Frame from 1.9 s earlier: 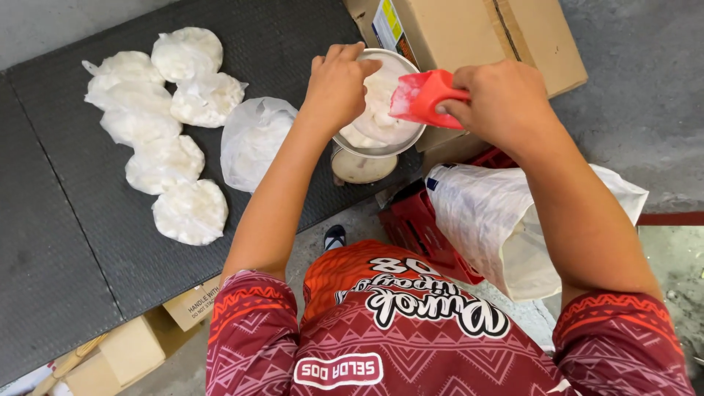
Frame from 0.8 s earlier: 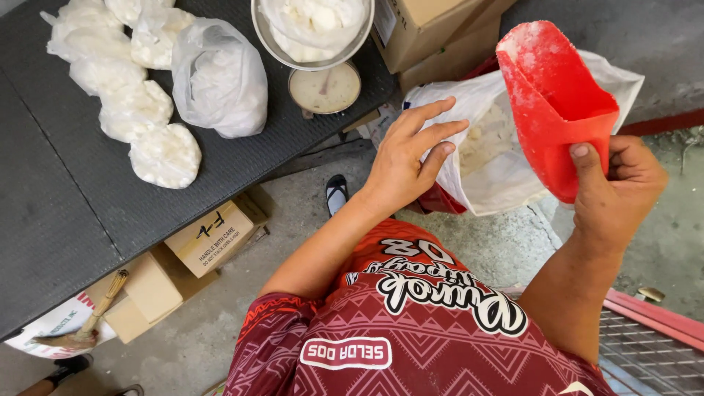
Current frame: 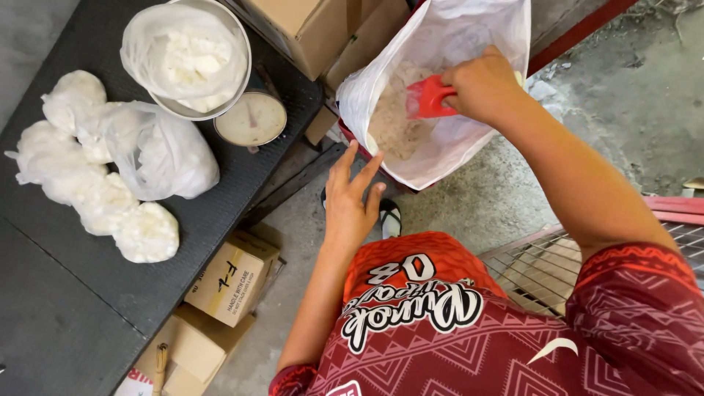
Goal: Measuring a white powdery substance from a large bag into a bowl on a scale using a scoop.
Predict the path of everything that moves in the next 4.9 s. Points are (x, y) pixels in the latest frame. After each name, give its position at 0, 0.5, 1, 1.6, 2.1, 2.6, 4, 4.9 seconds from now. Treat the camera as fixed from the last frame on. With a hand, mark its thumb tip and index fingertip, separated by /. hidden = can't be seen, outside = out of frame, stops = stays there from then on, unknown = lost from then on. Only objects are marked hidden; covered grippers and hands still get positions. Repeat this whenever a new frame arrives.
red plastic scoop: (430, 97) (427, 105) (413, 115) (404, 120) (405, 119) (403, 118) (256, 87) (134, 99)
left hand: (381, 187)/(380, 157) (382, 189)/(379, 151) (382, 189)/(380, 153) (385, 190)/(383, 154) (385, 189)/(387, 153) (383, 192)/(384, 155) (188, 186)/(148, 165) (187, 159)/(154, 135)
right hand: (445, 101)/(448, 88) (441, 115)/(443, 100) (427, 125)/(433, 122) (417, 131)/(423, 118) (414, 128)/(424, 116) (414, 129)/(422, 113) (290, 90)/(298, 78) (168, 108)/(169, 92)

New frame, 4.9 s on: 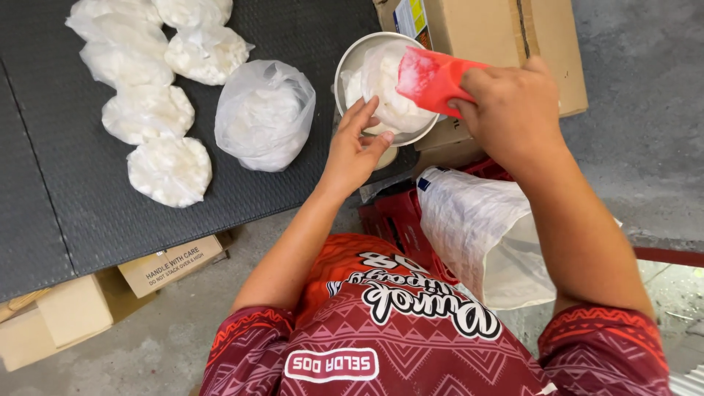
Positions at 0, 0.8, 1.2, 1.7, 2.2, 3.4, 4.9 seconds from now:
red plastic scoop: (438, 81) (515, 133) (547, 160) (584, 206) (525, 198) (475, 201) (566, 225)
left hand: (388, 136)/(375, 99) (443, 174)/(448, 137) (480, 194)/(490, 158) (475, 195)/(485, 168) (485, 229)/(504, 206) (479, 239)/(493, 203) (487, 222)/(498, 185)
right hand: (454, 106)/(476, 102) (527, 165)/(538, 173) (555, 198)/(564, 203) (594, 249)/(602, 252) (530, 212)/(541, 203) (481, 213)/(490, 205) (585, 248)/(596, 243)

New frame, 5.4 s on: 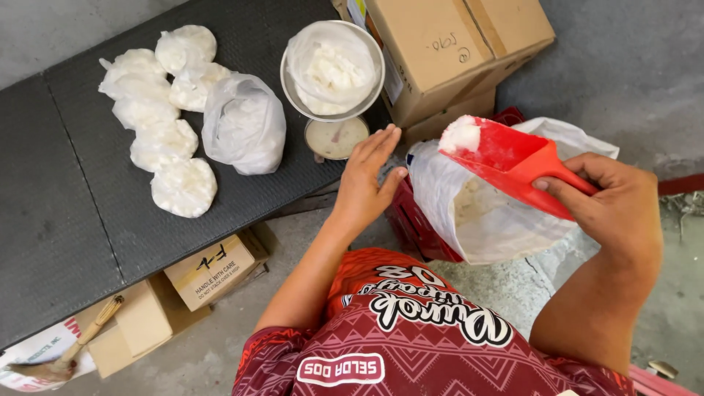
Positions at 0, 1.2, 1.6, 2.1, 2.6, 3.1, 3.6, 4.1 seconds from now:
red plastic scoop: (508, 161) (334, 78) (331, 62) (395, 66) (477, 119) (536, 167) (477, 186) (468, 189)
left hand: (402, 172)/(398, 131) (352, 144)/(352, 117) (347, 150)/(347, 120) (366, 161)/(370, 130) (427, 189)/(439, 161) (436, 190)/(445, 163) (435, 205)/(442, 182) (434, 204)/(443, 181)
right hand: (544, 183)/(553, 177) (359, 78)/(363, 83) (359, 59)/(359, 61) (420, 88)/(433, 90) (501, 146)/(510, 149) (566, 194)/(580, 196) (491, 192)/(492, 183) (477, 200)/(484, 185)

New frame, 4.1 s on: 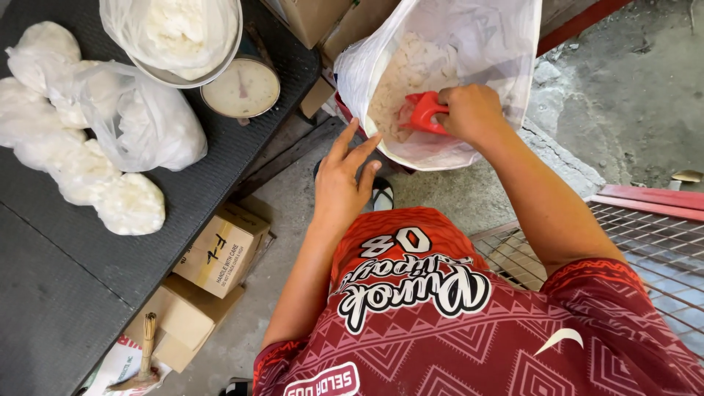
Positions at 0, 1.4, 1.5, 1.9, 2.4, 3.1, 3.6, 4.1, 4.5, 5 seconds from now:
red plastic scoop: (424, 113) (409, 106) (412, 103) (434, 106) (377, 92) (184, 66) (144, 54) (173, 38) (261, 37) (346, 40)
left hand: (378, 165)/(377, 136) (389, 169)/(391, 142) (385, 168)/(386, 140) (345, 153)/(339, 125) (231, 141)/(204, 112) (145, 145)/(120, 123) (205, 145)/(188, 117) (199, 152)/(175, 120) (260, 162)/(245, 126) (297, 153)/(288, 122)
right hand: (437, 122)/(439, 102) (420, 120)/(428, 109) (424, 119)/(432, 110) (462, 125)/(480, 112) (414, 113)/(425, 108) (220, 73)/(226, 51) (173, 59)/(168, 48) (215, 62)/(224, 48) (304, 68)/(315, 69) (385, 70)/(398, 74)

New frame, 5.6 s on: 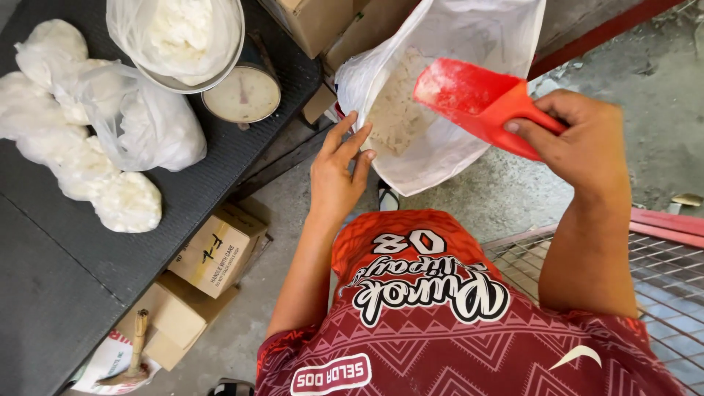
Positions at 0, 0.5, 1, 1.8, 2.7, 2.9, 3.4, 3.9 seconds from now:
red plastic scoop: (484, 103) (425, 91) (432, 93) (401, 111) (404, 122) (416, 119) (452, 119) (341, 56)
left hand: (373, 154)/(369, 125) (379, 157)/(372, 126) (380, 161)/(373, 127) (380, 162)/(373, 128) (381, 163)/(375, 131) (381, 164)/(377, 133) (331, 148)/(315, 114) (223, 129)/(185, 95)
right hand: (515, 121)/(530, 120) (439, 105)/(447, 88) (444, 108)/(453, 96) (415, 122)/(418, 107) (417, 132)/(422, 118) (433, 133)/(443, 119) (499, 135)/(508, 118) (389, 65)/(401, 50)

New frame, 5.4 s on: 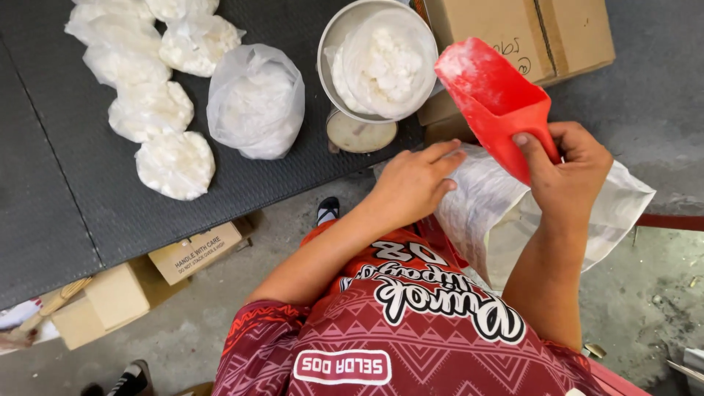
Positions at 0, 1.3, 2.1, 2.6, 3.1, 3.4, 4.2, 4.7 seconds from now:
red plastic scoop: (498, 105) (501, 217) (461, 230) (480, 226) (481, 219) (477, 216) (483, 212) (474, 206)
left hand: (451, 186)/(460, 154) (470, 218)/(468, 178) (482, 230)/(482, 221) (440, 209)/(442, 182) (454, 229)/(475, 205) (452, 238)/(476, 226) (448, 242)/(463, 235) (447, 245)/(462, 238)
right hand: (523, 134)/(534, 140) (503, 235)/(516, 224) (470, 244)/(468, 239) (494, 240)/(499, 229) (481, 236)/(492, 227) (475, 232)/(487, 230) (479, 225)/(492, 228) (473, 223)/(485, 224)

